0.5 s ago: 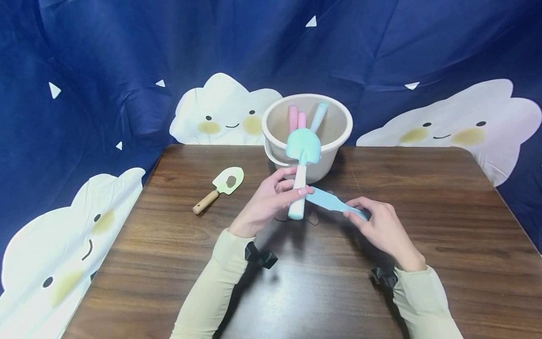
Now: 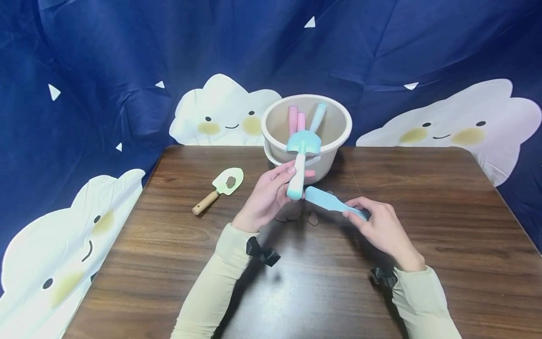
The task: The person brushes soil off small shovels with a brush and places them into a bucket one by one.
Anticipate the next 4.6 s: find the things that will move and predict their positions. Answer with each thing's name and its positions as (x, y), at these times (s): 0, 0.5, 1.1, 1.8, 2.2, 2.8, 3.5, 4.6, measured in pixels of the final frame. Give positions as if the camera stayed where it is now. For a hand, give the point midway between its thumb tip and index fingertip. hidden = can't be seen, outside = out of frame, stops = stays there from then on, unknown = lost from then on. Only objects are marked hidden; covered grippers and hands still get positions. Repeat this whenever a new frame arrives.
light blue shovel with white grip: (301, 160) (303, 158) (316, 134) stops
green shovel with wooden handle: (218, 191) (218, 191) (218, 191) (218, 191) (217, 192) (219, 197) (226, 206) (271, 233)
light blue brush: (334, 202) (334, 202) (338, 201) (347, 202) (352, 201) (348, 203) (342, 205) (303, 219)
brown soil clump: (230, 182) (230, 182) (230, 182) (230, 182) (230, 182) (227, 185) (232, 193) (275, 208)
left hand: (307, 166) (310, 162) (301, 167) (233, 190) (212, 197) (220, 211) (237, 218) (287, 254)
right hand: (352, 209) (353, 209) (356, 208) (367, 207) (373, 207) (369, 209) (361, 211) (321, 221)

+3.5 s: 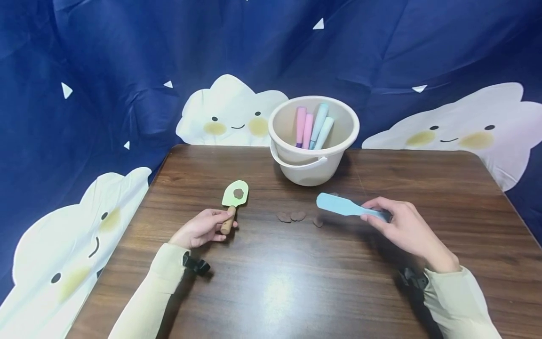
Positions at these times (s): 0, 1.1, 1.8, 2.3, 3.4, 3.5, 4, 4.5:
green shovel with wooden handle: (233, 205) (279, 233) (290, 238) (294, 240) (295, 236) stops
light blue brush: (348, 207) (309, 220) (310, 223) (312, 214) (314, 214) (318, 207) (315, 215) (316, 219)
brown soil clump: (238, 193) (281, 209) (296, 213) (304, 203) (314, 244) stops
left hand: (242, 218) (292, 254) (303, 261) (306, 264) (308, 263) stops
right hand: (368, 213) (327, 223) (328, 225) (332, 216) (332, 219) (337, 214) (334, 220) (336, 222)

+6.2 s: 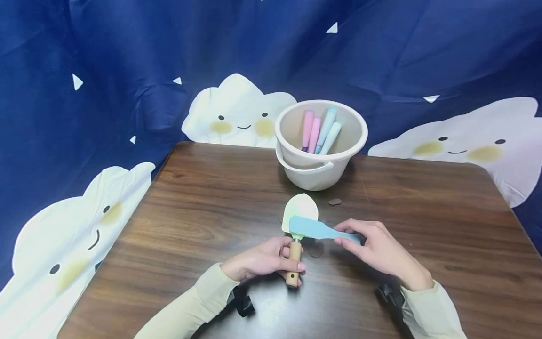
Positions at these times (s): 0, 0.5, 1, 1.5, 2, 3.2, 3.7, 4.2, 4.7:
green shovel with wooden handle: (297, 239) (303, 247) (304, 243) (306, 246) (304, 243) stops
light blue brush: (321, 231) (336, 202) (316, 231) (321, 223) (326, 211) (330, 206) (319, 231) (332, 211) (344, 201)
left hand: (309, 264) (313, 272) (316, 269) (317, 274) (316, 271) stops
right hand: (342, 235) (355, 212) (337, 235) (341, 228) (347, 219) (350, 216) (340, 237) (352, 220) (362, 211)

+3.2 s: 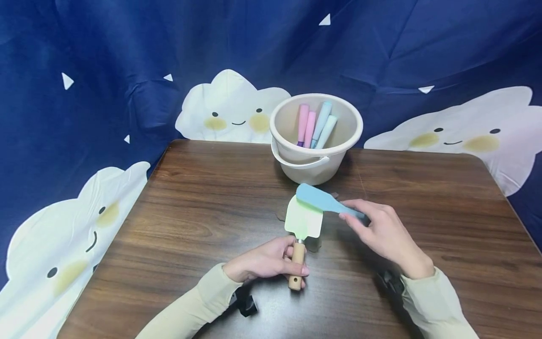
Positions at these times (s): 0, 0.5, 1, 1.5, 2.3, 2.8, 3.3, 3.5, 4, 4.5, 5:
light blue brush: (327, 202) (316, 227) (329, 207) (341, 196) (345, 195) (321, 210) (311, 227) (311, 227) (332, 200) (323, 224) (333, 210)
left hand: (312, 266) (311, 262) (311, 267) (311, 264) (305, 250) (307, 252) (311, 255) (312, 257) (311, 264) (311, 256) (308, 261)
right hand: (347, 211) (337, 232) (348, 215) (358, 205) (364, 206) (340, 218) (330, 233) (330, 232) (349, 207) (343, 227) (352, 215)

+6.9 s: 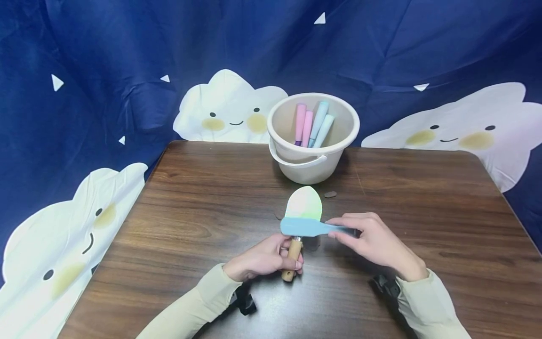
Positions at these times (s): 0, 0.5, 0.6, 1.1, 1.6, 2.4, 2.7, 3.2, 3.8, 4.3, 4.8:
green shovel with wooden handle: (298, 236) (299, 238) (300, 238) (301, 237) (299, 238) (298, 232) (298, 232) (299, 234) (299, 236) (299, 241) (296, 210)
light blue brush: (314, 228) (333, 199) (337, 195) (312, 216) (320, 208) (326, 224) (334, 206) (325, 203) (316, 214) (337, 200) (350, 204)
left hand: (308, 259) (306, 263) (306, 264) (306, 262) (304, 263) (306, 254) (304, 257) (304, 257) (304, 258) (304, 264) (305, 232)
right hand: (336, 227) (350, 207) (354, 203) (333, 219) (340, 214) (344, 226) (351, 213) (346, 211) (337, 219) (355, 207) (367, 210)

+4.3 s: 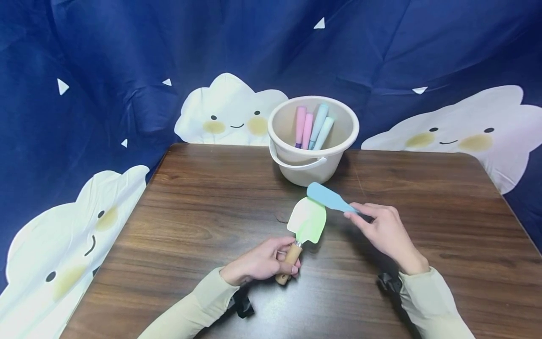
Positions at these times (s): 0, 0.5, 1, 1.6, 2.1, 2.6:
green shovel with wooden handle: (299, 242) (297, 212) (301, 169) (301, 159) (311, 137) (311, 137)
light blue brush: (337, 202) (350, 205) (349, 205) (350, 206) (352, 205) hidden
left hand: (304, 265) (305, 233) (311, 183) (305, 160) (306, 161) unknown
right hand: (355, 209) (367, 212) (365, 213) (367, 212) (370, 212) unknown

